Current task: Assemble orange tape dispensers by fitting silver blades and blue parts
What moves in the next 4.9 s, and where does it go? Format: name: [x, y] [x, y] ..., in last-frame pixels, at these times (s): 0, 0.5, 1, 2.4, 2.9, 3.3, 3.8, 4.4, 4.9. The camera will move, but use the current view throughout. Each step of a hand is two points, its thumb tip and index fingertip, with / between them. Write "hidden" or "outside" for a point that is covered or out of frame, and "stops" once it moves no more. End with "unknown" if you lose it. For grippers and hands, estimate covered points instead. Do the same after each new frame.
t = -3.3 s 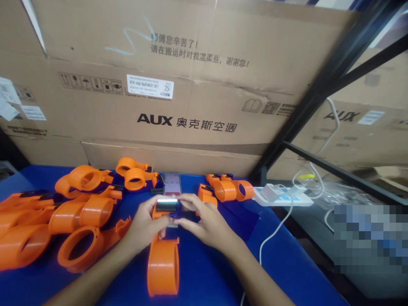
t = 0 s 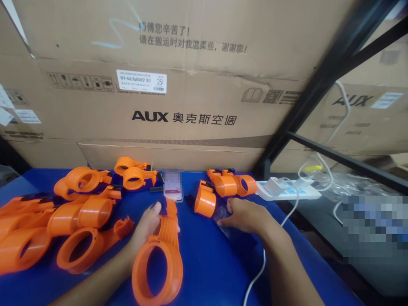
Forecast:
orange tape dispenser: [159, 256] [160, 253] [163, 254] [178, 219] [177, 219] [176, 218] [172, 214] [170, 211] [169, 212]
orange tape dispenser: [205, 200] [192, 217] [192, 216] hidden hidden hidden hidden hidden hidden
dark blue plastic strip: [224, 216] [228, 227] hidden [189, 220] hidden hidden [187, 220] [176, 226] [175, 229]
left hand: [159, 199]/[174, 221] [160, 196]/[175, 202] [166, 200]/[178, 208] [175, 224]/[166, 194] [174, 219]/[166, 193] [174, 217]/[166, 192] [165, 232]/[163, 189] [173, 220]/[169, 200] [170, 221]/[165, 203]
right hand: [221, 220]/[230, 214] [218, 209]/[218, 210] [201, 214]/[197, 218] [186, 215]/[182, 197] [186, 218]/[182, 200] [185, 219]/[181, 200] [181, 236]/[184, 196] [176, 237]/[177, 205] [176, 241]/[178, 208]

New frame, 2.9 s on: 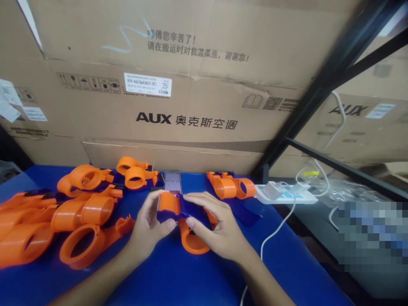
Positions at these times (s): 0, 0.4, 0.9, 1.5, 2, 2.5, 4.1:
orange tape dispenser: [180, 217] [179, 216] [175, 212] [173, 210] [171, 210] [188, 215] [126, 203]
dark blue plastic strip: [194, 212] [193, 212] [194, 216] [188, 223] [186, 224] [203, 209] hidden
left hand: [176, 218]/[168, 192] [175, 215]/[168, 192] [167, 229]/[165, 188] [174, 218]/[171, 199] [171, 219]/[167, 202] [175, 242]/[176, 200] [134, 193]/[135, 184]
right hand: [188, 217]/[183, 199] [186, 217]/[183, 199] [182, 234]/[186, 195] [177, 235]/[180, 204] [177, 239]/[180, 207] [197, 219]/[197, 193] [191, 196]/[187, 186]

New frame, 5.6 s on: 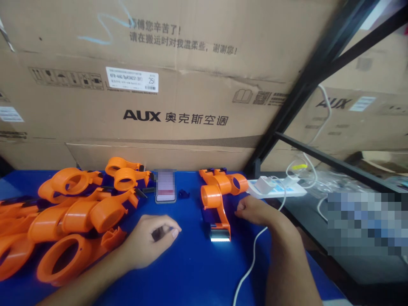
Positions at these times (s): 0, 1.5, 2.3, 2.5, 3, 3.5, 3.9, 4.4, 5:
orange tape dispenser: [73, 257] [73, 257] [130, 257] [151, 230] [164, 214] [145, 215] [142, 227] [144, 236] [142, 246]
silver blade: [162, 223] [162, 223] [162, 223] [162, 223] [162, 223] [162, 223] [168, 211] [177, 195] [177, 198]
left hand: [176, 229]/[180, 233] [159, 242]/[167, 221] [140, 254]/[138, 241] [148, 209]/[147, 203] [152, 183]/[163, 180] [146, 192]/[153, 198] [147, 196]/[150, 211] [150, 198]/[150, 215] [151, 202]/[151, 215]
right hand: [238, 212]/[243, 215] [192, 210]/[193, 212] [175, 209]/[177, 217] [175, 220]/[163, 201] [173, 211]/[167, 192] [174, 208]/[167, 198] [170, 221]/[170, 223] [179, 196]/[179, 199] [178, 196]/[180, 198]

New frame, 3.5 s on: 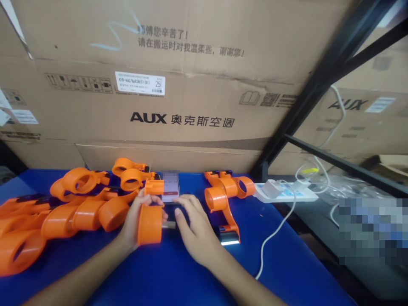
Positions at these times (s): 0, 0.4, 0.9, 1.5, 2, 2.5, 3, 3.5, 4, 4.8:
orange tape dispenser: [150, 216] [147, 228] [149, 237] [147, 247] [150, 248] [161, 245] [160, 242] [162, 245] [151, 239] [137, 249]
silver blade: [169, 224] [175, 212] [182, 197] [182, 200] [181, 201] [177, 198] [175, 196] [170, 197] [160, 194] [154, 194]
left hand: [152, 193]/[158, 199] [152, 197]/[155, 212] [155, 200]/[155, 217] [156, 203]/[156, 216] [160, 204]/[160, 212] [164, 205]/[164, 207] [163, 202]/[165, 206] [167, 207]/[168, 203] [158, 199]/[157, 210] [150, 202]/[149, 220]
right hand: [179, 210]/[172, 200] [175, 223]/[175, 225] [185, 198]/[184, 201] [183, 198]/[185, 200] [183, 199]/[184, 202] [189, 194]/[187, 191] [192, 194]/[186, 197] [187, 200]/[184, 211] [183, 202]/[178, 194] [153, 197]/[157, 190]

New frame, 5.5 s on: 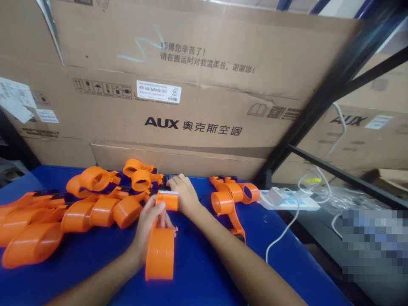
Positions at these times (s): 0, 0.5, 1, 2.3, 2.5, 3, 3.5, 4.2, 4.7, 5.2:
orange tape dispenser: [161, 241] [169, 260] [167, 257] [177, 254] [175, 252] [177, 249] [170, 248] [170, 246] [171, 245] [169, 240]
silver blade: [168, 193] [184, 208] [179, 203] hidden hidden hidden [177, 201] [176, 200] [175, 198] [170, 195]
black blade cover: hidden hidden hidden [182, 207] [182, 206] [179, 206] [178, 206] [177, 205] [176, 203] [171, 199]
left hand: [166, 201]/[163, 214] [180, 216]/[180, 210] [176, 209]/[176, 208] [180, 213]/[181, 208] [180, 212]/[180, 206] [180, 210]/[179, 206] [176, 203]/[175, 210] [176, 202]/[172, 209] [174, 201]/[177, 207] [167, 198]/[172, 198]
right hand: [169, 188]/[169, 189] [164, 198]/[167, 192] [163, 193]/[162, 191] [193, 213]/[188, 206] [191, 212]/[185, 204] [188, 211]/[181, 202] [196, 206]/[194, 187] [203, 205]/[193, 198] [199, 197]/[193, 190] [186, 205]/[185, 193]

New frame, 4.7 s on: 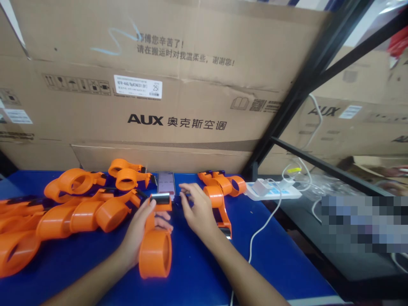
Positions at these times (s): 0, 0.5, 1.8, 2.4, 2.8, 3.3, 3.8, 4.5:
orange tape dispenser: [156, 242] [155, 238] [157, 245] [156, 257] [163, 248] [160, 252] [160, 253] [156, 244]
small blue end cap: [184, 195] [171, 197] [166, 203] [169, 204] [168, 207] [165, 206] [165, 208] hidden
left hand: [158, 198]/[162, 204] [152, 196]/[159, 196] [164, 205]/[160, 201] [169, 219]/[166, 199] [171, 219]/[173, 199] [169, 209]/[173, 198] [171, 210]/[174, 199] [157, 198]/[172, 212]
right hand: [184, 192]/[179, 186] [170, 201]/[170, 189] [171, 209]/[169, 209] [175, 201]/[173, 190] [171, 201]/[173, 193] [168, 203]/[175, 201] [167, 203]/[171, 197] [198, 202]/[196, 195]

